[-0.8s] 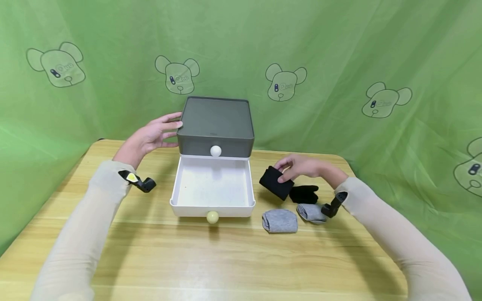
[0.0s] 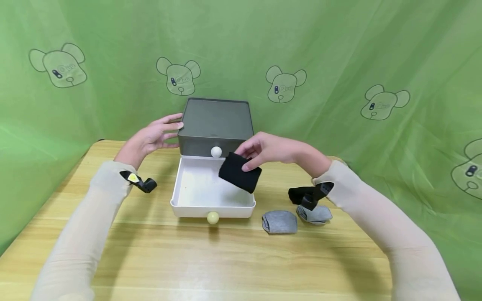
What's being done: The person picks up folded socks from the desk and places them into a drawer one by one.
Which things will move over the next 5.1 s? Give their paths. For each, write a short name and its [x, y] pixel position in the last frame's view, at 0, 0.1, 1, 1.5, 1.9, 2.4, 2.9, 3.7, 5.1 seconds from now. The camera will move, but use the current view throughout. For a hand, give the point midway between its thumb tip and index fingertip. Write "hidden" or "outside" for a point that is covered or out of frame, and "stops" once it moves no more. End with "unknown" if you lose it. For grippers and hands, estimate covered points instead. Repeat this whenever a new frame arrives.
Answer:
folded black socks: [240, 172] [231, 175] [200, 182] [198, 187] stops
right hand: [251, 166] [242, 168] [210, 174] [208, 180] [205, 181] [205, 180] [205, 176] [228, 169] [315, 185]

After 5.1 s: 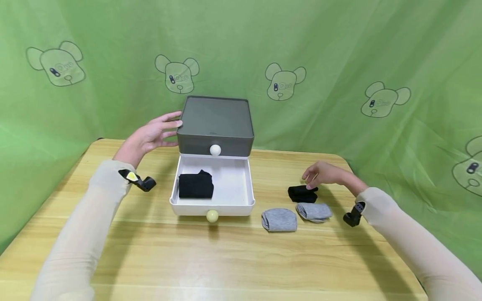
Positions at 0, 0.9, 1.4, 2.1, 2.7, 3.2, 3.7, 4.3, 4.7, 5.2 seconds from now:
folded black socks: [303, 194] [304, 195] [302, 190] [297, 179] [277, 163] [246, 170] [234, 176] [227, 180] stops
right hand: [315, 183] [316, 193] [315, 187] [312, 174] [296, 157] [266, 164] [253, 169] [244, 174] stops

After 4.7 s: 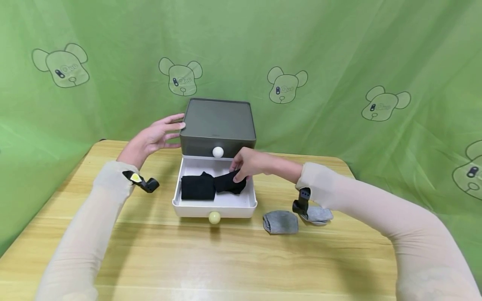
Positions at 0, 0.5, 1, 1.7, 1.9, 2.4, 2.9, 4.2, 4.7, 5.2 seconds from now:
right hand: [245, 177] [246, 177] [247, 179] [246, 178] [246, 177] [244, 172] [240, 189] [224, 229] [224, 225] [223, 221]

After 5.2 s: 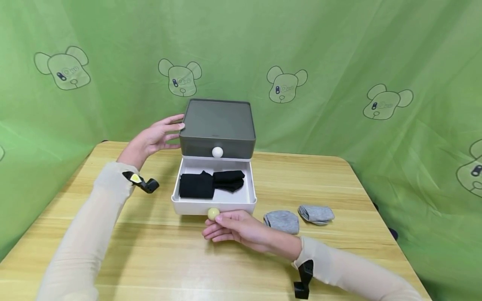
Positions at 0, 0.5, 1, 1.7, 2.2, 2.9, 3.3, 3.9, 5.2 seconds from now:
white drawer with yellow knob: [214, 189] [214, 184] [215, 177] [215, 172] [216, 168] stops
right hand: [222, 221] [223, 213] [223, 199] [225, 185] [225, 178] [226, 175] [231, 186] [226, 185] [226, 186]

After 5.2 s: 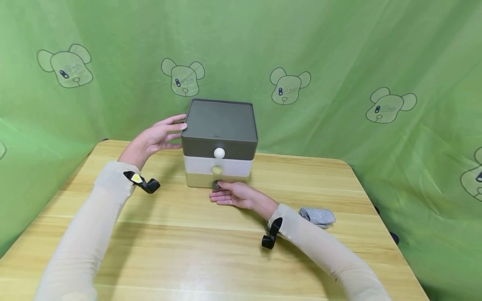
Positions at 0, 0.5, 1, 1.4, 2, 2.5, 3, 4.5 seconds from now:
yellow drawer with dark knob: [216, 181] [217, 180] [217, 182] [216, 186] [214, 194] [214, 200] stops
right hand: [227, 187] [227, 187] [227, 189] [226, 196] [225, 214] [224, 226] [224, 231] [263, 200]

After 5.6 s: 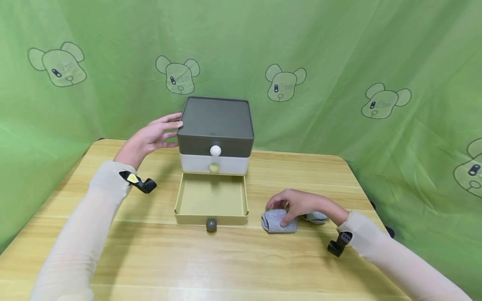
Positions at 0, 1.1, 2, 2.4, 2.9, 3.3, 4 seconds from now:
folded gray socks: [279, 221] [277, 217] [271, 199] [248, 187] [216, 191] [203, 197] [197, 201]
right hand: [286, 217] [284, 212] [279, 193] [257, 180] [229, 183] [216, 190] [209, 194]

